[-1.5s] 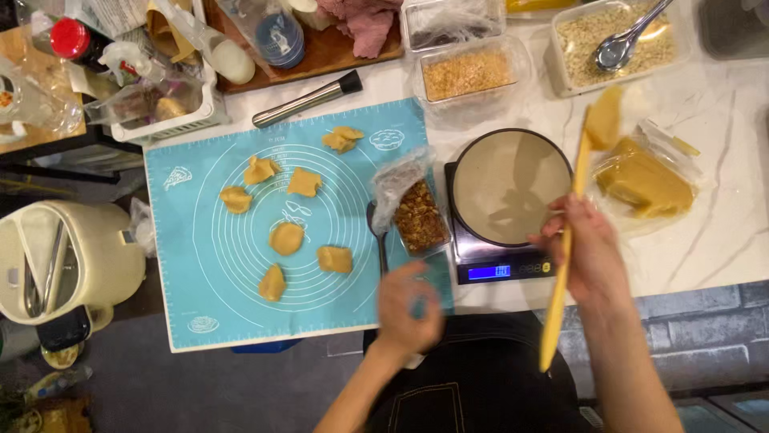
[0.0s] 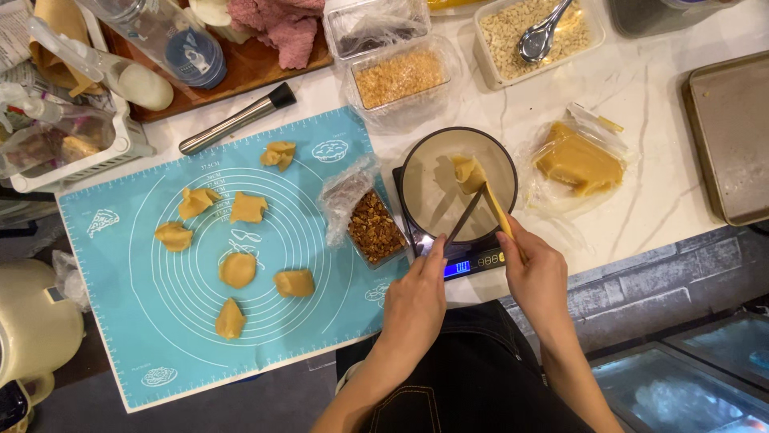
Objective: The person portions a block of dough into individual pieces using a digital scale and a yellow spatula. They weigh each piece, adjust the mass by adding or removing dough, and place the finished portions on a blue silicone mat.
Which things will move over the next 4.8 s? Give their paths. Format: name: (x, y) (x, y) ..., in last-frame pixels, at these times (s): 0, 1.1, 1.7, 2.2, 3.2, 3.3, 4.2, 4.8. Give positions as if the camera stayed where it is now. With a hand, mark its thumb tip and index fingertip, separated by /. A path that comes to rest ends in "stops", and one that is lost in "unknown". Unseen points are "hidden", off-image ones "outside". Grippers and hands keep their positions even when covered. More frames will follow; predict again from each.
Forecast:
yellow silicone spatula: (501, 219) (519, 222) (506, 226) (509, 229) (533, 245) (543, 245) (543, 244) (539, 209)
small dark gray spatula: (458, 227) (470, 235) (453, 219) (464, 225) (435, 228) (423, 226) (340, 232) (324, 262)
squarish piece of dough: (467, 173) (485, 167) (472, 169) (473, 170) (452, 153) stops
left hand: (441, 272)/(440, 237) (447, 275)/(445, 245) (442, 249)/(437, 228) (443, 264)/(441, 233) (422, 254)/(424, 234) (409, 261)/(410, 237) (346, 270)/(344, 243) (367, 276)/(341, 250)
right hand: (503, 235)/(509, 213) (516, 231)/(521, 215) (507, 240)/(513, 223) (509, 240)/(513, 223) (533, 256)/(533, 240) (540, 254)/(540, 238) (538, 248)/(539, 231) (531, 226)/(514, 218)

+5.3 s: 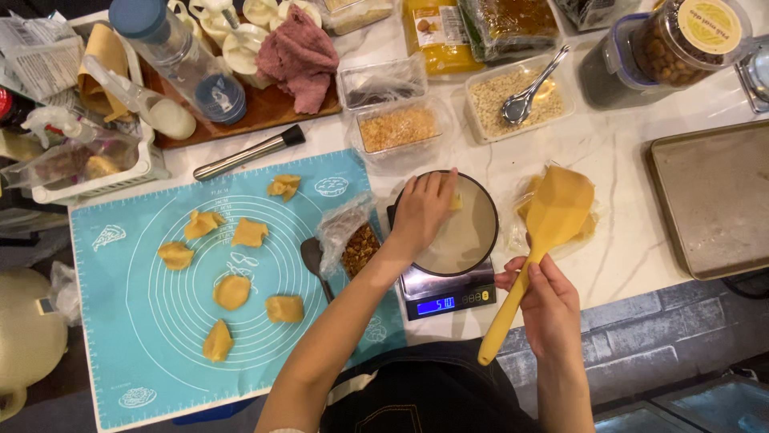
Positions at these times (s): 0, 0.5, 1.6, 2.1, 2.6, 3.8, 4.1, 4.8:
yellow silicone spatula: (535, 256) (524, 253) (523, 240) (519, 238) (519, 247) (521, 263) (516, 261) (514, 260)
squarish piece of dough: (452, 198) (346, 215) (169, 309) (175, 307) (172, 308) (166, 319) stops
left hand: (454, 210)/(455, 166) (361, 240)/(315, 201) (191, 290)/(147, 292) (180, 293)/(153, 291) (180, 294)/(145, 282) (305, 303)/(239, 279) (302, 304)/(259, 272) (227, 233)/(190, 216)
right hand: (534, 264)/(526, 237) (538, 248)/(518, 228) (534, 236)/(519, 225) (528, 232)/(513, 222) (534, 237)/(518, 229) (542, 251)/(529, 232) (533, 253)/(520, 237) (525, 258)/(512, 247)

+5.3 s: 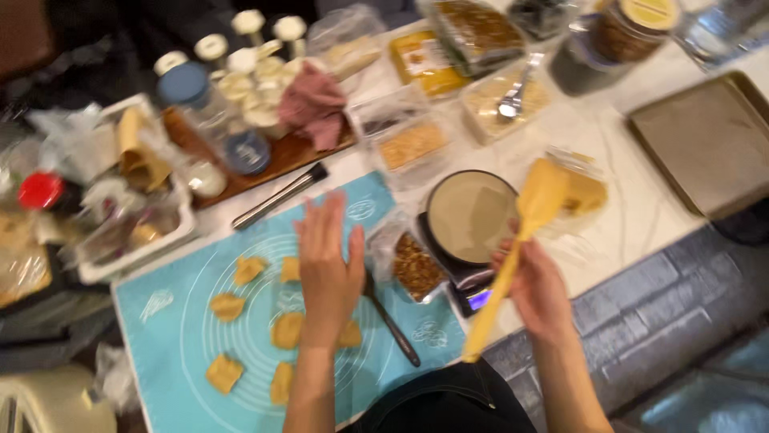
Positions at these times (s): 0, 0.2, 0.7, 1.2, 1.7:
yellow silicone spatula: (513, 255) (490, 263) (565, 203) (642, 153) (660, 139)
left hand: (357, 237)/(343, 204) (467, 292)/(472, 248) (526, 197)/(528, 223) (665, 139)/(639, 163) (704, 128)/(673, 154)
right hand: (528, 242)/(511, 222) (520, 249)/(506, 232) (579, 231)/(589, 220) (590, 205)/(595, 196) (580, 216)/(593, 199)

